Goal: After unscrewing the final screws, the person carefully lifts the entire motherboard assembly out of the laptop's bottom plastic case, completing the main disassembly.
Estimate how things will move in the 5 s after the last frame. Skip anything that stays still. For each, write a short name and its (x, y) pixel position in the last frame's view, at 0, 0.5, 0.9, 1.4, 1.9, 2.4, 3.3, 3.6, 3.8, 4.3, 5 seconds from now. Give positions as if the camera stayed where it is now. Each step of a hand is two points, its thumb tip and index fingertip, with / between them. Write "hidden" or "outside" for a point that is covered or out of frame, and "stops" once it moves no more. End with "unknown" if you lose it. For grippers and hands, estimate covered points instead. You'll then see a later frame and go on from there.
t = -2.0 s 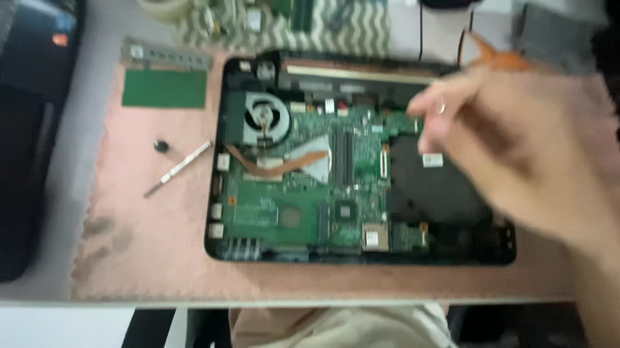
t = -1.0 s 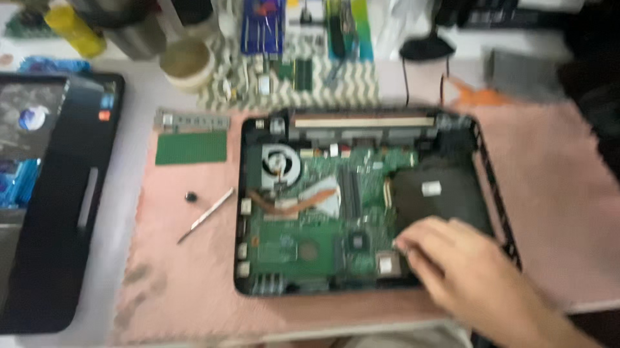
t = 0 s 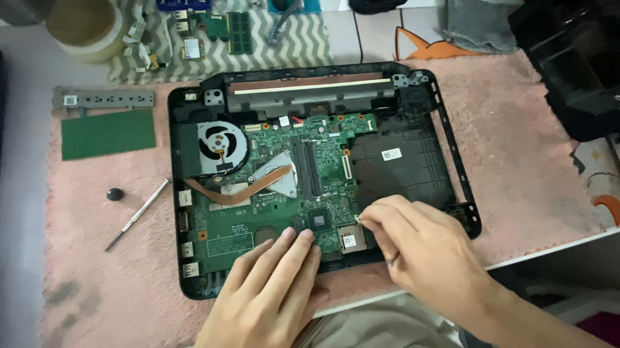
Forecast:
small silver precision screwdriver: hidden (399, 217) (374, 127) (314, 38) (332, 59) (309, 117) (299, 129) (297, 126) (296, 124) (293, 119) (283, 121)
left hand: (328, 292)/(317, 256) (303, 291)/(298, 259) (205, 226)/(201, 219) (213, 149)/(210, 142) (233, 115)/(231, 96) (200, 95)/(204, 88) (195, 90)/(203, 88) stops
right hand: (373, 225)/(367, 225) (394, 215)/(384, 212) (374, 137)/(361, 128) (316, 59)/(302, 56) (323, 69)/(315, 72) (294, 133)/(297, 123) (294, 146)/(302, 125) (295, 135)/(281, 123) (297, 122)/(271, 116) (284, 143)/(276, 106) (296, 130)/(267, 107)

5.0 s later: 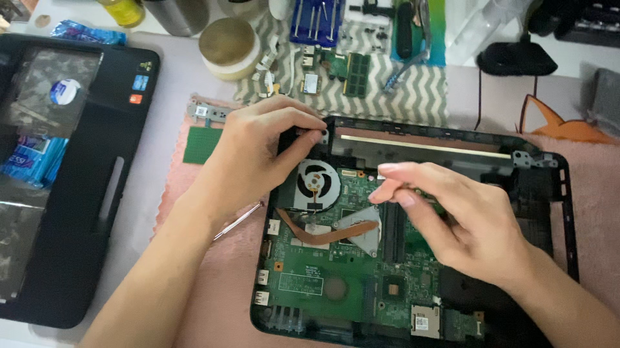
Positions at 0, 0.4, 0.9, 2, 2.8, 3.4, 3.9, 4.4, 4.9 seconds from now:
small silver precision screwdriver: (397, 190) (393, 194) (387, 199) (391, 275) (383, 270) (390, 236) (398, 191) hidden hidden
left hand: (316, 136)/(323, 135) (316, 138)/(322, 138) (318, 137)/(322, 137) (360, 203)/(362, 182) (343, 185)/(342, 172) (338, 173)/(341, 167) (359, 195)/(372, 183) (399, 209)/(413, 199) (418, 223)/(412, 185)
right hand: (406, 201)/(384, 171) (391, 214)/(393, 193) (399, 210)/(384, 192) (425, 203)/(394, 204) (416, 323)/(386, 290) (408, 248)/(386, 239) (396, 210)/(397, 181) (418, 206)/(398, 188) (425, 205)/(405, 191)

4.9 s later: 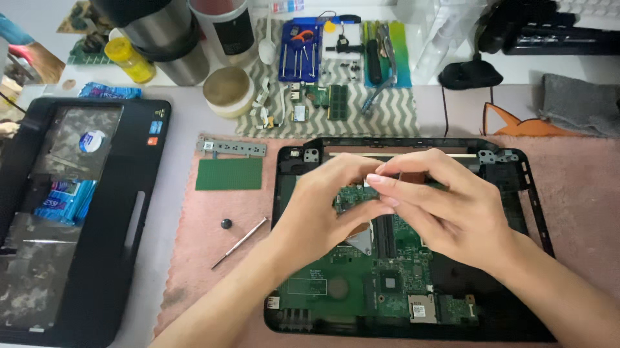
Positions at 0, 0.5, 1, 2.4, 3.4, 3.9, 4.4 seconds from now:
left hand: (390, 213)/(383, 184) (384, 222)/(382, 199) (331, 225)/(342, 229) (330, 225)/(339, 230) (350, 238)/(341, 223) (347, 236)/(339, 227) (349, 233)/(344, 225)
right hand: (394, 198)/(374, 188) (389, 202)/(376, 193) (342, 226)/(331, 215) (338, 227)/(327, 217) (352, 229)/(336, 217) (349, 234)/(330, 216) (349, 230)/(331, 211)

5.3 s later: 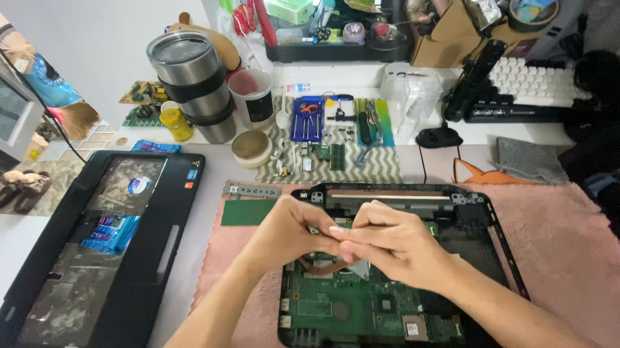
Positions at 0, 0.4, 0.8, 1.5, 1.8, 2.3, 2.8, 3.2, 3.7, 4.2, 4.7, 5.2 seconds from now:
left hand: (353, 252)/(346, 251) (345, 251)/(350, 246) (349, 257)/(354, 250) (349, 255)/(342, 244) (349, 251)/(348, 246) (361, 255)/(353, 251) (378, 264)/(374, 268) (377, 273)/(377, 275) (384, 275)/(375, 270) (381, 277)/(357, 276) (375, 275)/(348, 278) (374, 274)/(358, 277)
right hand: (349, 249)/(331, 231) (347, 243)/(333, 236) (345, 243)/(332, 237) (344, 242)/(333, 238) (346, 239)/(340, 234) (354, 254)/(347, 242) (373, 268)/(368, 259) (375, 276)/(372, 267) (379, 273)/(377, 269) (370, 273)/(363, 267) (375, 267)/(362, 255) (374, 270)/(362, 259)

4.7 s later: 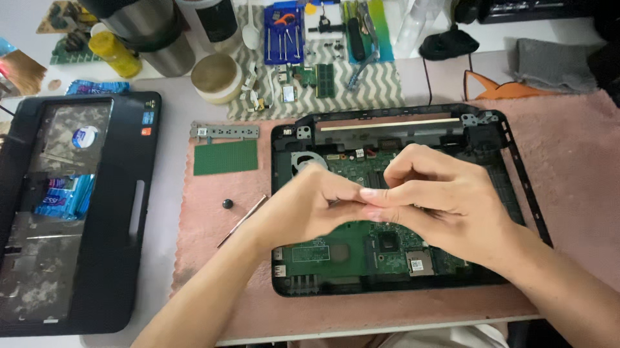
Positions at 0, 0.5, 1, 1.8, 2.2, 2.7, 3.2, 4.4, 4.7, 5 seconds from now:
small silver precision screwdriver: hidden hidden hidden hidden (393, 200) (381, 202) (369, 205) (379, 211) (365, 209) (374, 210)
left hand: (380, 220)/(348, 226) (380, 219)/(360, 224) (381, 220)/(381, 214) (388, 227)/(381, 223) (339, 229)/(331, 197) (333, 220)/(314, 221) (327, 222)/(301, 225) (365, 228)/(343, 194) (366, 234)/(348, 186) (370, 228)/(348, 191)
right hand: (380, 210)/(364, 199) (379, 215)/(364, 203) (381, 212)/(371, 210) (379, 213)/(367, 210) (373, 211)/(384, 195) (386, 209)/(362, 186) (361, 220)/(362, 195) (381, 215)/(369, 189) (370, 222)/(365, 198) (376, 215)/(378, 197)

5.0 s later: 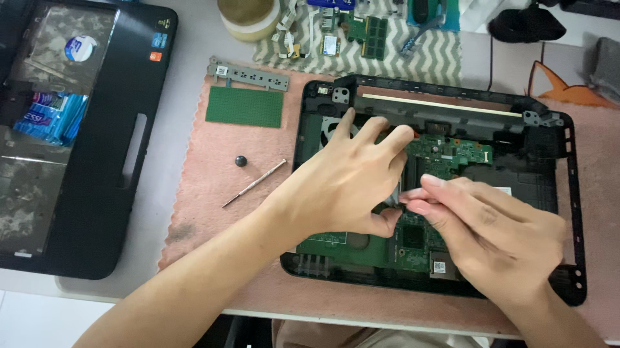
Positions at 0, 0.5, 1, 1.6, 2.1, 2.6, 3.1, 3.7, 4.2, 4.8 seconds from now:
small silver precision screwdriver: (418, 200) (415, 196) (454, 173) (440, 135) (432, 143) (427, 141) (430, 137) (444, 128) (425, 142) (431, 140)
left hand: (398, 217)/(381, 171) (390, 214)/(375, 180) (391, 218)/(373, 178) (397, 206)/(377, 164) (397, 213)/(376, 176) (394, 213)/(375, 178) (395, 213)/(376, 177) (402, 226)/(395, 162) (399, 216)/(396, 151) (395, 211)/(385, 160)
right hand: (417, 205)/(430, 186) (423, 207)/(422, 177) (450, 187)/(458, 155) (433, 150)/(448, 137) (421, 151)/(432, 144) (424, 146)/(426, 132) (422, 147)/(429, 117) (442, 142)/(454, 93) (436, 143)/(426, 116) (438, 147)/(444, 108)

